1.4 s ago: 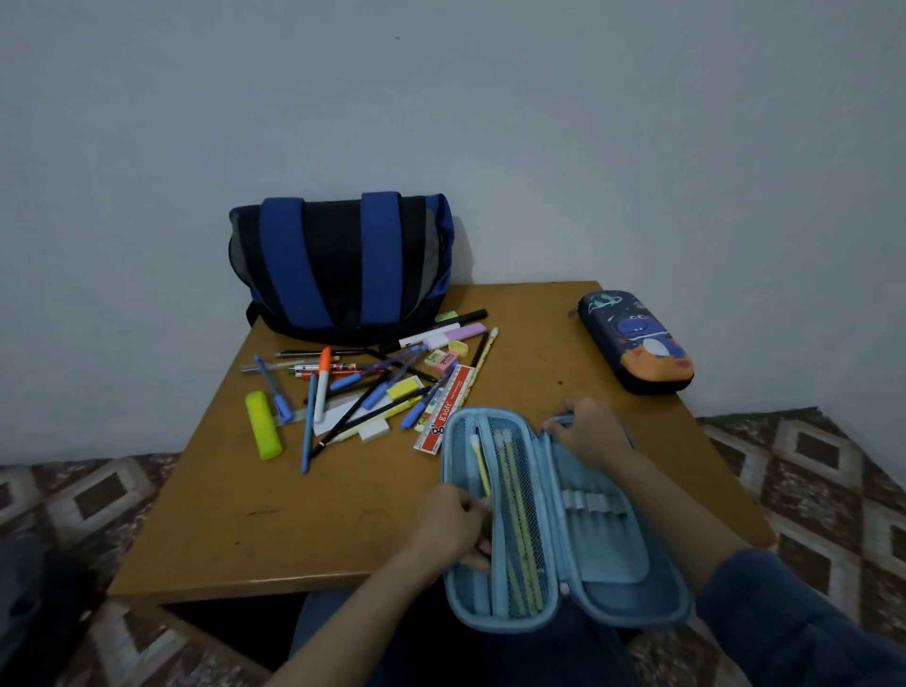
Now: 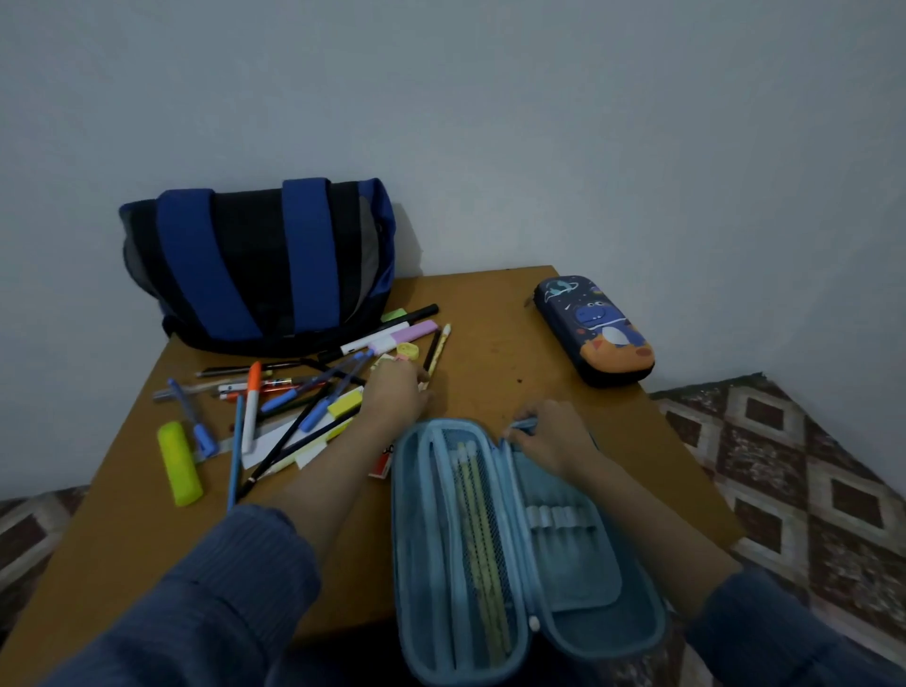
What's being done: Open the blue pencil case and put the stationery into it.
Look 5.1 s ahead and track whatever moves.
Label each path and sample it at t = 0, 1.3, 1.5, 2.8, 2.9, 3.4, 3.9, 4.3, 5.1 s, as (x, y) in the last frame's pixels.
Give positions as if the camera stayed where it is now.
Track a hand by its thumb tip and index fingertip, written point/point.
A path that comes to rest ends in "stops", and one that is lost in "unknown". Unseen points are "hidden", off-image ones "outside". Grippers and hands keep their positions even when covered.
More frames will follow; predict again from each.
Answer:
yellow pencil with white cap: (432, 368) (418, 362) (413, 361) (415, 470) (422, 489) (443, 521) (441, 512) (442, 514) hidden
left hand: (432, 386)/(423, 375) (401, 368)/(413, 358) (397, 365)/(406, 354) (432, 504)/(422, 496) (441, 522)/(431, 517) (459, 519)/(444, 538) (468, 536)/(455, 547) (458, 525)/(452, 546) (461, 528)/(443, 500)

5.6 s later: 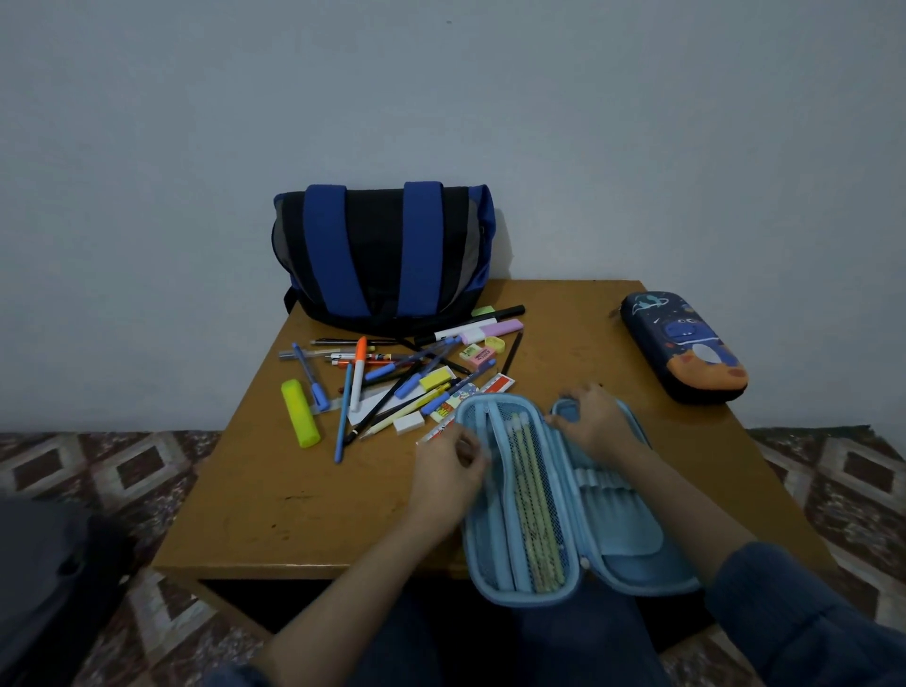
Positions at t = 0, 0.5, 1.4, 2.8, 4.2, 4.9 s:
black pencil: (381, 404) (391, 392) (469, 418) (504, 488) hidden hidden
blue capped pen: (453, 391) (453, 391) (453, 391) (453, 391) (451, 391) (462, 338)
left hand: (484, 446)/(481, 439) (371, 402)/(369, 394) (481, 438)/(471, 430) (517, 484)/(516, 491) (404, 457)/(396, 425) (403, 457)/(395, 426)
right hand: (543, 412)/(561, 390) (546, 415)/(566, 392) (547, 413)/(565, 392) (547, 413)/(564, 391) (467, 377)/(464, 375) (473, 348)/(467, 333)

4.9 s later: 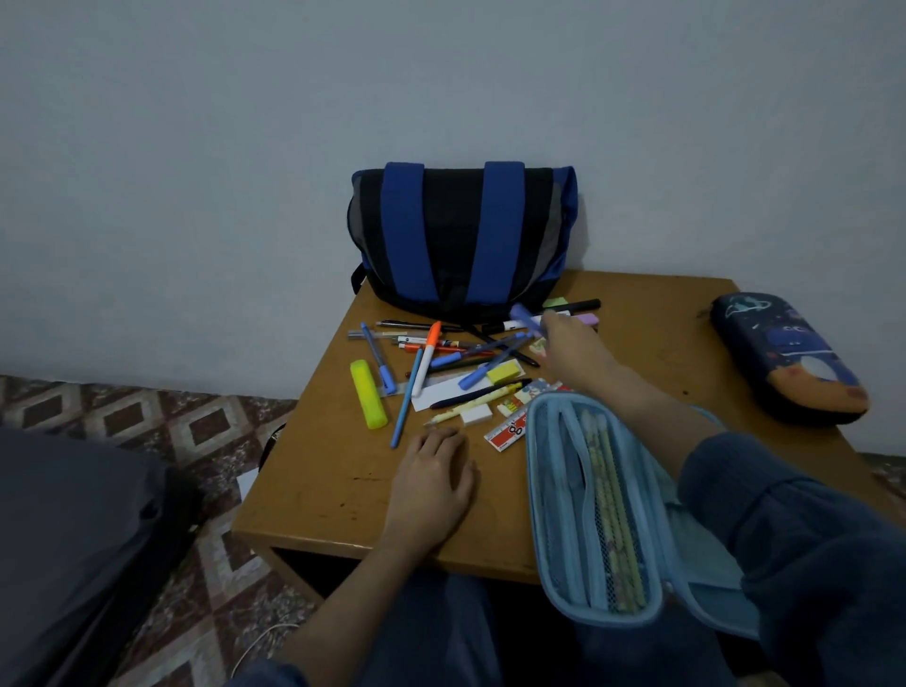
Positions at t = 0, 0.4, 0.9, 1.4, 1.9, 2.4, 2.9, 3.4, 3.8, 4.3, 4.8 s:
blue capped pen: (541, 331) (674, 349) (695, 419) (675, 442) (678, 497) stops
left hand: (473, 449)/(464, 417) (529, 438)/(518, 408) (628, 509)/(618, 448) (629, 507)/(617, 446) (629, 509)/(617, 447) (639, 517)/(616, 448) (474, 436)/(454, 391) (454, 433)/(434, 398) stops
right hand: (550, 342)/(544, 325) (663, 322)/(666, 334) (685, 387)/(691, 344) (653, 404)/(656, 373) (649, 437)/(649, 427) (648, 438)/(648, 429) (625, 397)/(623, 404) (510, 365)/(495, 349) (501, 361)/(486, 344) (505, 373)/(493, 363) (505, 365)/(497, 364)

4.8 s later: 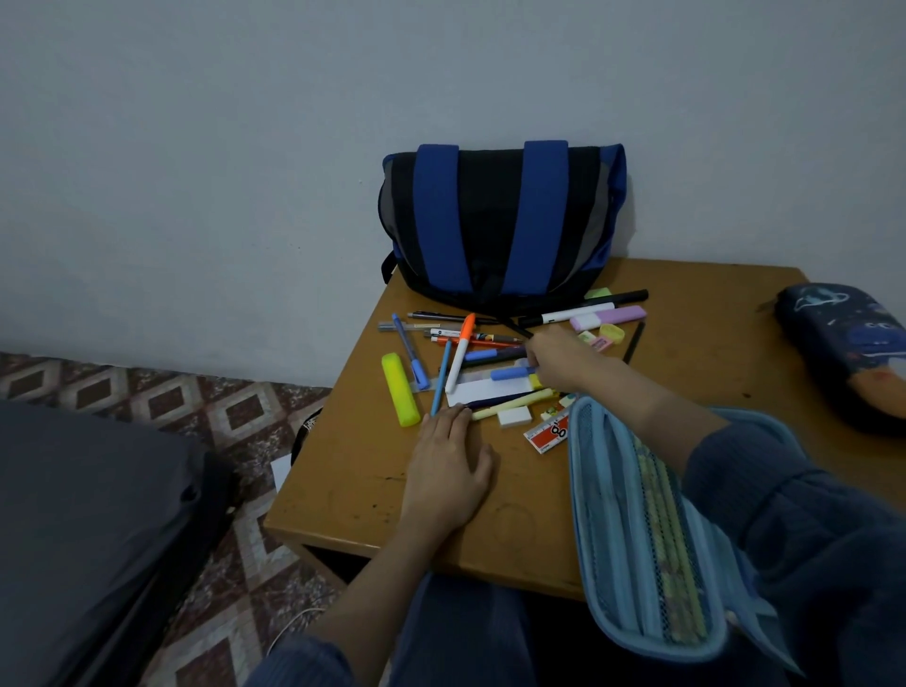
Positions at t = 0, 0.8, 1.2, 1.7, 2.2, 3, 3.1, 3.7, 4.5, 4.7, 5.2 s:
blue capped pen: (534, 370) (648, 320) (762, 388) (756, 427) (741, 510) (749, 515) (741, 503) stops
blue capped pen: (411, 351) (411, 351) (411, 351) (411, 351) (411, 351) (411, 351) (411, 351) (411, 351) (391, 352) (406, 340) (613, 332)
left hand: (489, 433)/(469, 391) (485, 459)/(488, 417) (690, 505)/(686, 442) (701, 541)/(693, 469) (703, 540)/(694, 469) (704, 534)/(691, 466) (680, 495)/(674, 440) (381, 431)/(361, 404) (371, 432)/(360, 398) (374, 431)/(361, 398) (482, 424)/(457, 376)
right hand: (543, 361)/(534, 360) (643, 286)/(645, 289) (758, 349)/(756, 308) (743, 385)/(738, 367) (729, 437)/(702, 429) (728, 445)/(719, 441) (733, 441)/(716, 437) (522, 358)/(517, 367) (419, 366)/(435, 361) (432, 329)/(440, 334) (621, 270)/(630, 278)

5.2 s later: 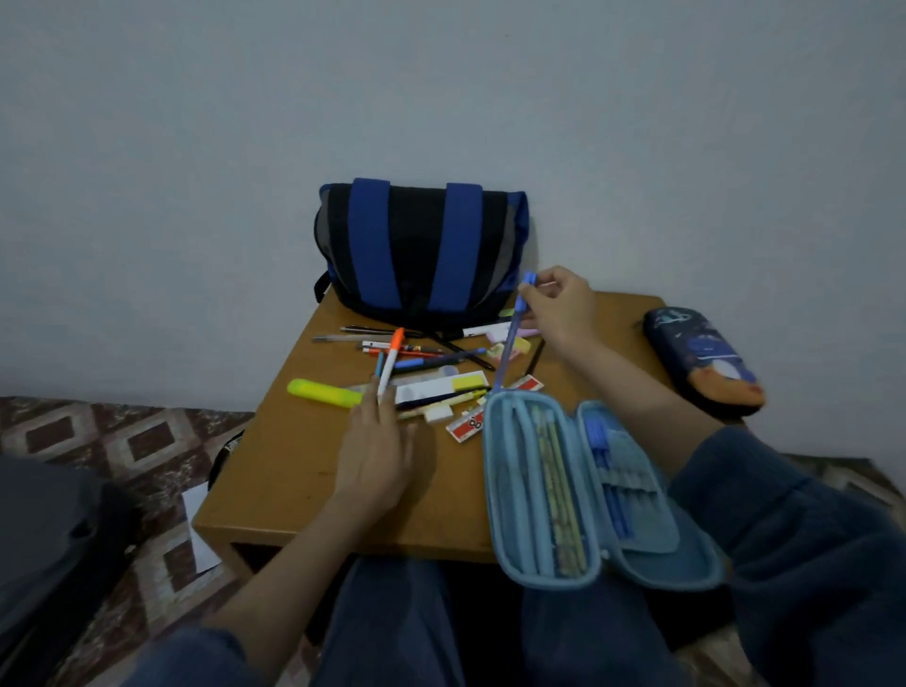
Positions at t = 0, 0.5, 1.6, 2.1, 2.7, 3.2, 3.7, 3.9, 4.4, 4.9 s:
blue capped pen: (514, 330) (650, 394) (634, 475) (638, 483) stops
blue capped pen: (436, 360) (436, 360) (436, 360) (436, 360) (436, 360) (435, 361) (437, 364) (439, 364) (455, 326) (574, 334)
yellow highlighter: (326, 394) (326, 394) (326, 394) (326, 394) (326, 394) (328, 400) (338, 395) (347, 389) (352, 388) (355, 393)
left hand: (412, 417)/(390, 376) (585, 500)/(575, 444) (585, 500)/(576, 442) (584, 497)/(574, 438) (392, 430)/(368, 387) (395, 430)/(374, 384) (399, 432)/(375, 388) (399, 434)/(380, 393) (399, 434)/(379, 387) (438, 429)/(432, 379)
right hand: (523, 287)/(528, 292) (647, 347)/(651, 330) (619, 428)/(610, 419) (619, 430)/(614, 420) (522, 366)/(522, 380) (444, 364)/(434, 346) (447, 365)/(440, 353) (449, 363)/(443, 352) (464, 345)/(445, 294) (558, 322)/(567, 329)

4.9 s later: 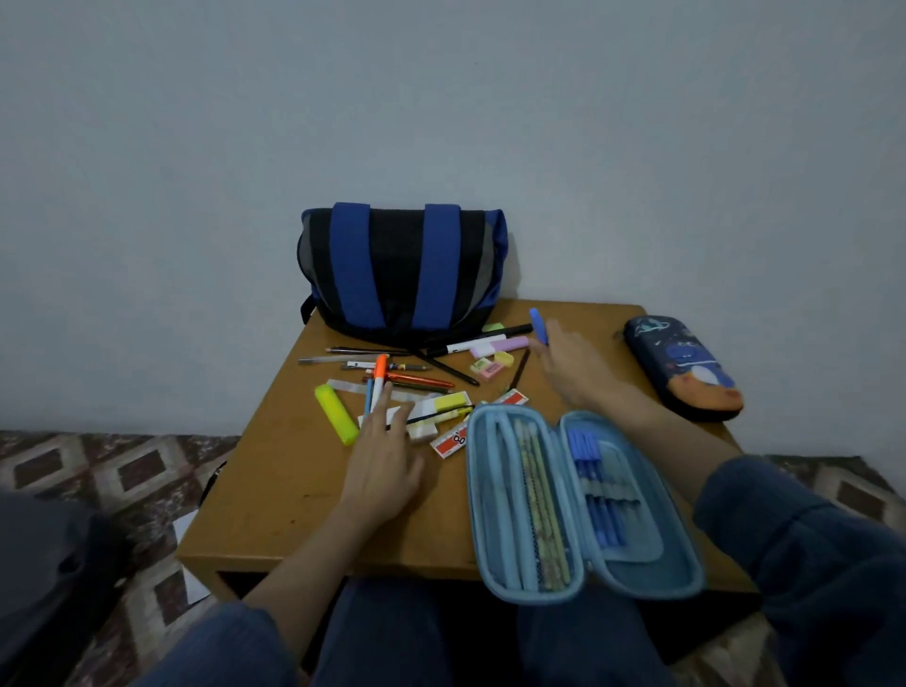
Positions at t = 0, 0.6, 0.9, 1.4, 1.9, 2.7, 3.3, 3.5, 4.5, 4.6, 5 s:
blue capped pen: (548, 347) (620, 409) (611, 430) (610, 468) (619, 488) stops
white pen with dark grip: (385, 367) (385, 367) (385, 367) (385, 367) (385, 367) (385, 367) (385, 367) (385, 367) (445, 353) (460, 343) (544, 349)
left hand: (419, 446)/(412, 397) (560, 510)/(553, 449) (560, 509)/(553, 449) (560, 509)/(553, 449) (561, 510)/(553, 452) (366, 448)/(341, 410) (340, 441)/(317, 416) (339, 441)/(317, 413) (340, 443)/(319, 417) (342, 443)/(320, 417) (363, 434)/(341, 411)
right hand: (532, 336)/(542, 342) (607, 382)/(615, 349) (597, 401)/(595, 374) (604, 426)/(596, 409) (596, 444)/(599, 436) (550, 405)/(548, 408) (418, 348)/(418, 354) (410, 357)/(409, 355) (456, 361)/(455, 354) (470, 354)/(471, 348) (536, 344)/(551, 365)

